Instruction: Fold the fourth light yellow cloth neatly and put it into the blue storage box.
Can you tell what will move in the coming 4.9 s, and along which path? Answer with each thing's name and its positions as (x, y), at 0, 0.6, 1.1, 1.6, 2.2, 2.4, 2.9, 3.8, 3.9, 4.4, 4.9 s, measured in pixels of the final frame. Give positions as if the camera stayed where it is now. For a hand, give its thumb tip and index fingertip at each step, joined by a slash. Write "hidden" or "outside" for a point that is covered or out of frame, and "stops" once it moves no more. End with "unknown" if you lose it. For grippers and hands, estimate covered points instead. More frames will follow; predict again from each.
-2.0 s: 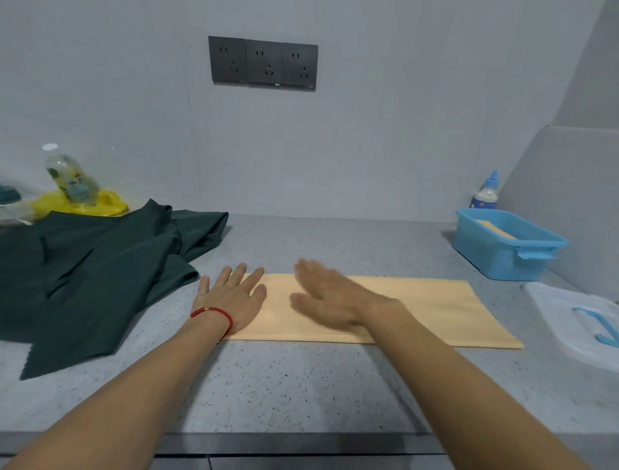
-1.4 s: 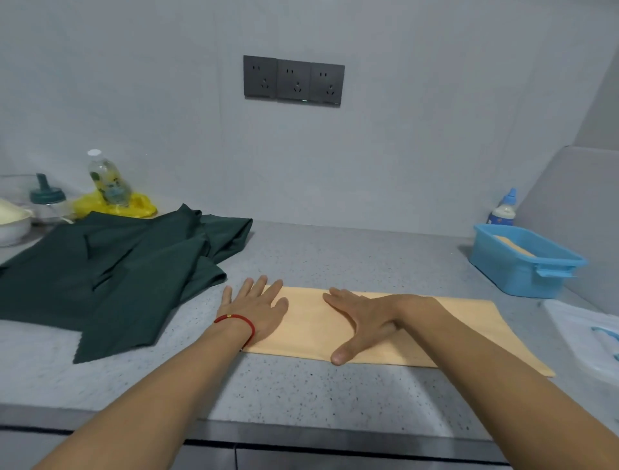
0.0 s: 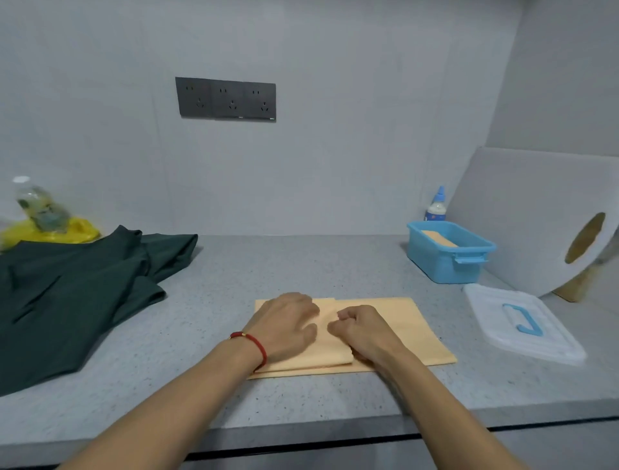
light yellow cloth: (343, 335) (342, 336) (354, 335) (357, 332) (299, 339) (292, 346) (285, 344) (278, 350) stops
left hand: (314, 323)/(318, 310) (333, 351)/(328, 314) (345, 364)/(336, 314) (353, 367)/(337, 313) (258, 333)/(262, 320) (259, 334)/(258, 333) (233, 309)/(226, 310) (233, 339)/(229, 307) (231, 331)/(229, 298) (280, 329)/(263, 306) (253, 336)/(243, 311)
right hand: (332, 328)/(337, 329) (335, 324)/(340, 319) (392, 295)/(394, 294) (406, 304)/(410, 311) (291, 302)/(300, 311) (283, 299)/(291, 317) (323, 323)/(344, 329) (288, 337)/(296, 306) (289, 337)/(296, 306) (309, 329)/(307, 304) (305, 330)/(307, 303)

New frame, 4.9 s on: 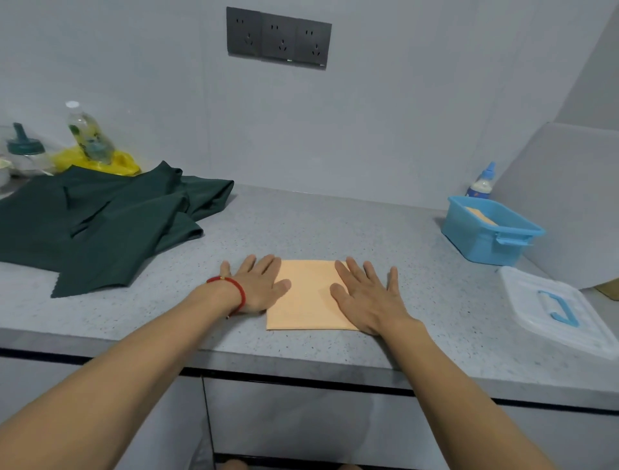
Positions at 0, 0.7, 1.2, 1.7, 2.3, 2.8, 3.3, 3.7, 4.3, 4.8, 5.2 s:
light yellow cloth: (311, 295) (325, 268) (336, 254) (335, 257) (331, 263) (335, 268) (327, 269) (327, 269) (336, 270) (410, 228) (498, 200)
left hand: (286, 280)/(277, 257) (298, 253)/(301, 214) (300, 252)/(303, 238) (294, 250)/(300, 242) (287, 244)/(300, 251) (328, 270)/(335, 249) (327, 272)/(319, 245) (297, 262)/(299, 244) (299, 272)/(300, 244) (368, 216)/(374, 213) (460, 187)/(473, 183)
right hand: (337, 283)/(340, 259) (349, 264)/(387, 240) (360, 256)/(359, 247) (372, 259)/(368, 250) (363, 262)/(362, 254) (359, 262)/(358, 247) (337, 263)/(341, 245) (363, 264)/(363, 252) (369, 271)/(377, 255) (435, 236)/(440, 238) (509, 216)/(514, 213)

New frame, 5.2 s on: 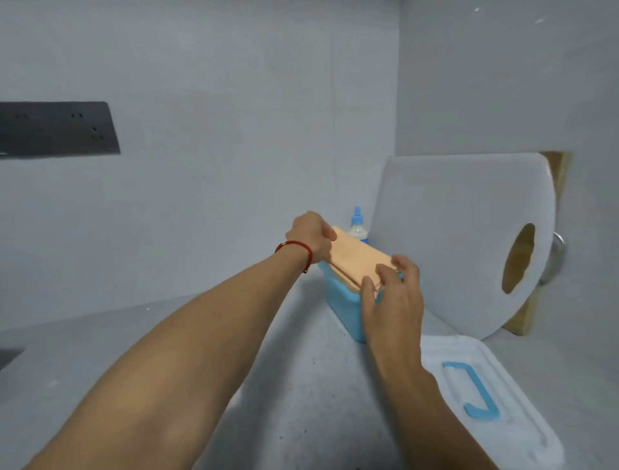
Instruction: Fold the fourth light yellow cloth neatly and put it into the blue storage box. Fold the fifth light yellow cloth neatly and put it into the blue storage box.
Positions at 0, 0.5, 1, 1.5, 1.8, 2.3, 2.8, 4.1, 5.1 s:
light yellow cloth: (358, 260) (366, 271) (366, 280) (366, 268) stops
light yellow cloth: hidden hidden hidden hidden hidden hidden hidden outside (227, 380)
left hand: (319, 250)/(332, 242) (345, 266)/(352, 261) (361, 276)/(339, 257) (292, 294)/(310, 291) (142, 377)/(154, 366) outside outside outside (95, 346)/(101, 321)
right hand: (371, 280)/(378, 272) (362, 282)/(371, 290) (349, 275)/(378, 299) (308, 317)/(315, 305) (197, 386)/(207, 364) outside outside outside (276, 357)/(296, 330)

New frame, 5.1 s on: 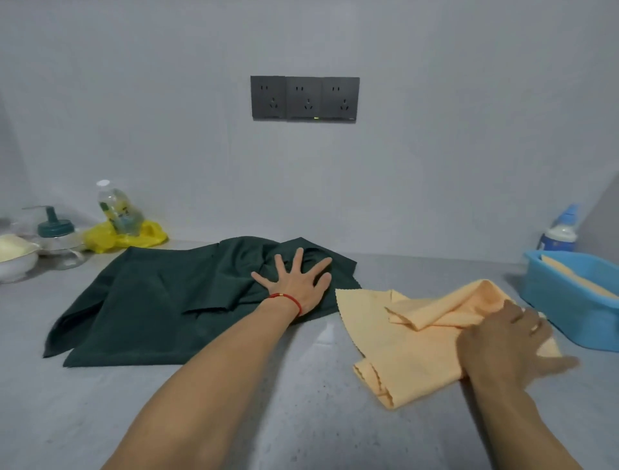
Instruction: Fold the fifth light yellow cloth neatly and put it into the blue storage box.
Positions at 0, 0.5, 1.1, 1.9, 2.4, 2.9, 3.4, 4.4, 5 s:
light yellow cloth: (430, 336) (408, 323) (370, 330) (377, 318) (385, 310) (390, 309) (388, 312) (381, 313) (384, 332)
dark green cloth: (198, 296) (155, 285) (143, 292) stops
left hand: (330, 274)/(328, 257) (257, 279)/(262, 272) (340, 328)/(344, 313) (340, 308)/(335, 302) (319, 306)/(311, 292) (343, 335)/(337, 303) (320, 317)/(309, 334) (331, 301)/(326, 310) (309, 317)/(316, 311)
right hand: (493, 332)/(512, 315) (428, 325)/(440, 317) (432, 309)/(417, 306) (389, 325)/(394, 312) (443, 326)/(438, 339) (395, 326)/(383, 319) (353, 350)/(368, 336) (374, 314)/(374, 320) (360, 333)/(371, 346)

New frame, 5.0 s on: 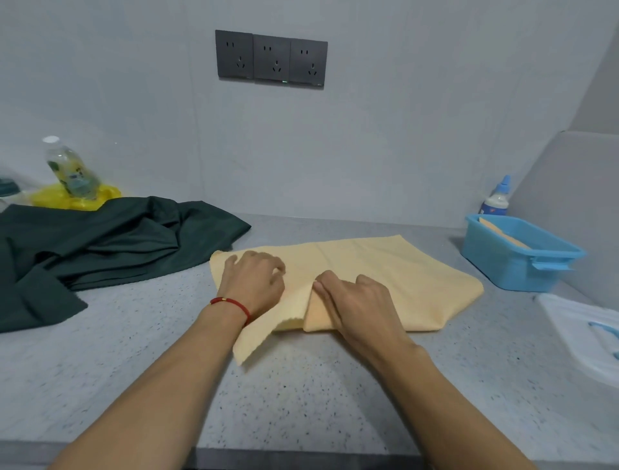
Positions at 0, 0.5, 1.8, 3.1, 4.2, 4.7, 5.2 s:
light yellow cloth: (343, 281) (339, 284) (322, 323) (342, 322) (376, 341) (358, 287) (355, 279)
left hand: (276, 271)/(283, 267) (302, 299)/(305, 286) (355, 325)/(331, 299) (357, 320)/(343, 289) (234, 347)/(240, 343) (242, 274)/(229, 283) (222, 274)/(227, 284)
right hand: (322, 278)/(332, 290) (322, 323)/(332, 309) (406, 290)/(415, 266) (384, 367)/(384, 320) (545, 376)/(524, 369) (477, 291)/(483, 299) (471, 291)/(480, 284)

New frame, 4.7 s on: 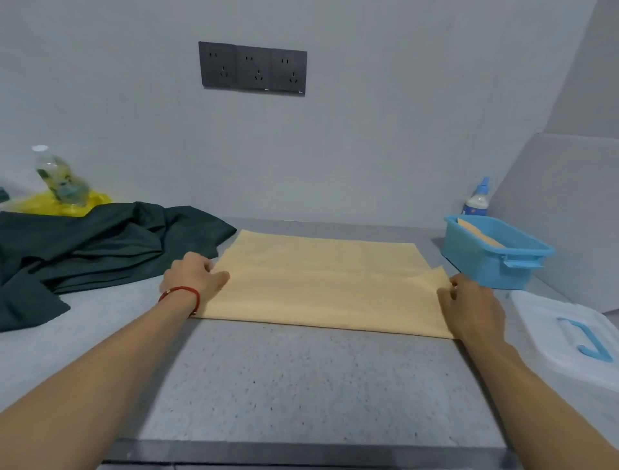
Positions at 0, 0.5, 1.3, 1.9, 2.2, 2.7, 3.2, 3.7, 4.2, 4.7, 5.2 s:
light yellow cloth: (327, 283) (324, 276) (325, 290) (325, 290) (325, 290) (325, 290) (324, 295) (324, 300) (323, 328) (325, 324) (326, 323)
left hand: (224, 274)/(211, 282) (206, 274)/(211, 284) (315, 270)/(313, 260) (262, 276)/(261, 260) (255, 285)/(253, 267) (255, 264)/(250, 262) (250, 248)/(261, 239) (226, 245)/(237, 247) (201, 323)/(219, 311) (203, 331)/(217, 329) (314, 291)/(316, 273)
right hand: (448, 287)/(453, 295) (443, 287)/(452, 281) (352, 271)/(359, 259) (407, 291)/(416, 276) (415, 302)/(423, 285) (416, 269)/(417, 264) (395, 260)/(385, 255) (429, 272)/(427, 272) (457, 345)/(449, 339) (460, 356)/(450, 355) (347, 290)/(345, 269)

